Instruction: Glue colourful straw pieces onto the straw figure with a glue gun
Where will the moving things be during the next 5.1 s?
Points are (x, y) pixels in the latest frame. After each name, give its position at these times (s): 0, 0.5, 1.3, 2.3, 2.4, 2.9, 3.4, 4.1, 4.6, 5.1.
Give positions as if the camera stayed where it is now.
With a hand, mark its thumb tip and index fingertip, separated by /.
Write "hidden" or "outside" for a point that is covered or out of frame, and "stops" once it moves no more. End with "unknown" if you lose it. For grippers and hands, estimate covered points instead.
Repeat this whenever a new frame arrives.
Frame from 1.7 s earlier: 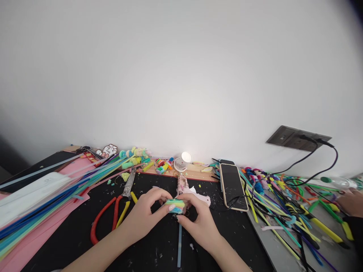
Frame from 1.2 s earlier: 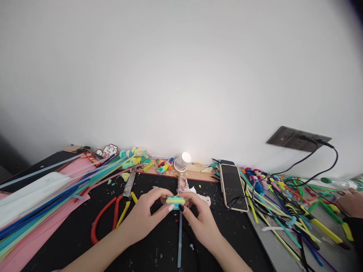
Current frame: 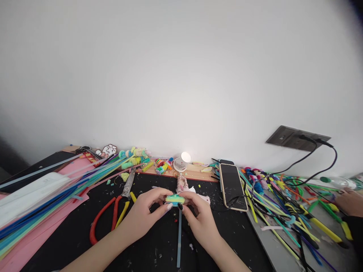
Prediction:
left hand: (169, 202)/(174, 198) (169, 203)/(173, 205) (171, 203)/(175, 197) (171, 204)/(173, 205) (172, 205)/(172, 207) (172, 207)/(173, 204) (173, 205)/(173, 208) (171, 204)/(173, 200) (171, 204)/(172, 210) (171, 203)/(173, 202)
right hand: (184, 206)/(177, 197) (183, 206)/(176, 201) (182, 205)/(177, 199) (180, 208)/(177, 204) (180, 207)/(178, 206) (180, 208)/(178, 201) (178, 207)/(178, 206) (178, 209)/(177, 202) (177, 206)/(175, 205) (178, 207)/(177, 197)

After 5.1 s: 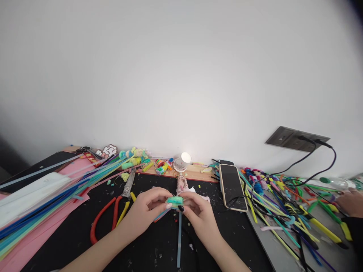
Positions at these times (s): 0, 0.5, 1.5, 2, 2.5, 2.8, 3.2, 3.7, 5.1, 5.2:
green and yellow pipe-cleaner figure: (175, 202) (175, 207) (174, 203) (173, 205) (155, 193) stops
long pink pipe cleaner: hidden hidden hidden hidden hidden hidden hidden (114, 176) (156, 189) (162, 183)
left hand: (171, 203)/(173, 202) (173, 206)/(173, 207) (170, 203)/(171, 199) (169, 200)/(170, 201) (152, 183)/(153, 186) (126, 171)/(129, 166) (118, 170)/(120, 165) (113, 174)/(113, 177) (148, 185)/(152, 188) (143, 181)/(146, 182)
right hand: (178, 207)/(177, 197) (177, 207)/(177, 206) (178, 209)/(178, 195) (181, 209)/(177, 198) (187, 202)/(189, 213) (190, 197)/(187, 206) (188, 198)/(192, 212) (196, 193)/(198, 212) (196, 190)/(189, 195) (204, 187)/(197, 189)

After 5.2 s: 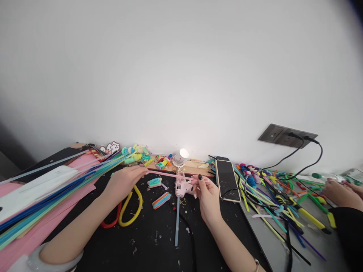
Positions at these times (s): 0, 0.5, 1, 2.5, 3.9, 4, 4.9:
green and yellow pipe-cleaner figure: (154, 182) (154, 182) (156, 181) (156, 174) (120, 177) (118, 180) (133, 168)
scissors with red and yellow handles: (126, 202) (126, 202) (126, 202) (126, 202) (126, 202) (126, 192) (161, 161)
long pink pipe cleaner: (162, 174) (167, 211) (178, 215) (200, 156) (201, 191) (201, 191) (198, 174)
left hand: (144, 172)/(147, 174) (141, 167)/(143, 162) (154, 180)/(161, 178) (157, 177)/(156, 174) (127, 184)/(116, 180) (123, 189)/(115, 183) (151, 168)/(142, 172)
right hand: (199, 175)/(193, 179) (213, 172)/(211, 181) (187, 181)/(185, 178) (202, 184)/(202, 193) (198, 180)/(200, 190) (198, 180)/(200, 190) (173, 205)/(166, 197)

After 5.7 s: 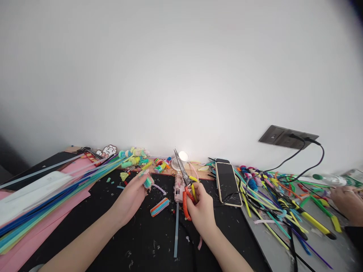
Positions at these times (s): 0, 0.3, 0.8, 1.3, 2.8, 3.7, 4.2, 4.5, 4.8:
green and yellow pipe-cleaner figure: (148, 181) (148, 179) (144, 181) hidden (152, 188) (147, 189) (149, 192) stops
scissors with red and yellow handles: (188, 184) (183, 187) (184, 190) (182, 194) (176, 201) (176, 199) (175, 204) (176, 206) (176, 207)
left hand: (148, 170)/(148, 177) (145, 173)/(144, 173) (155, 177)/(148, 175) unknown
right hand: (188, 195)/(188, 193) (185, 197)/(185, 195) (185, 197)/(189, 199) (183, 203)/(185, 199) (179, 213)/(184, 211) (175, 216)/(180, 205) (172, 218)/(181, 210) (172, 218)/(182, 214) (173, 219)/(182, 217)

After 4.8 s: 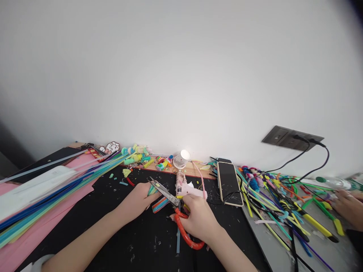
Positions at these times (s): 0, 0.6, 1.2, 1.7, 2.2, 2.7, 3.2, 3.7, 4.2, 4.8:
green and yellow pipe-cleaner figure: (152, 189) (154, 182) (155, 186) (156, 186) (155, 179) (157, 180) stops
scissors with red and yellow handles: (178, 204) (182, 194) (178, 199) (178, 201) (184, 191) (179, 197) (184, 194) (179, 197) (180, 198) (184, 195)
left hand: (165, 188)/(150, 200) (160, 184)/(155, 191) (158, 186)/(154, 195) (158, 186)/(157, 192) (159, 181)/(154, 192) (157, 184)/(154, 192) (157, 184)/(155, 189) (157, 185)/(158, 187) (157, 186)/(158, 189) (156, 185)/(156, 191)
right hand: (174, 216)/(183, 214) (179, 209)/(184, 198) (175, 211)/(185, 207) (173, 212)/(183, 213) (181, 206)/(185, 199) (178, 208)/(185, 205) (180, 205)/(187, 204) (179, 210)/(184, 207) (179, 211)/(187, 210) (180, 206)/(187, 205)

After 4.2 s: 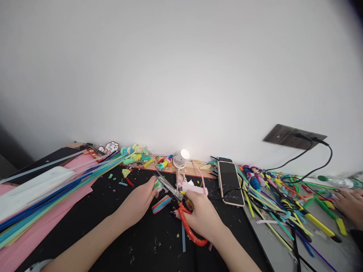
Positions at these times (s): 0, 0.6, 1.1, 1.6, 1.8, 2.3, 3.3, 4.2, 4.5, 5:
green and yellow pipe-cleaner figure: (158, 184) (158, 182) (158, 182) (157, 183) (156, 184) (154, 178) (157, 177) (147, 188) (146, 189) (148, 185)
scissors with red and yellow handles: (180, 198) (185, 195) (179, 198) (178, 199) (178, 199) (183, 191) stops
left hand: (157, 186)/(158, 189) (156, 185)/(155, 192) (156, 186)/(155, 193) (156, 186)/(154, 193) (155, 186)/(154, 193) (159, 180)/(156, 186) (160, 177)/(160, 177) (165, 187)/(155, 195) (162, 181)/(158, 196) (162, 183)/(151, 195)
right hand: (180, 211)/(188, 211) (180, 206)/(187, 205) (177, 213)/(183, 204) (175, 213)/(182, 207) (175, 212)/(182, 209) (181, 206)/(186, 199) stops

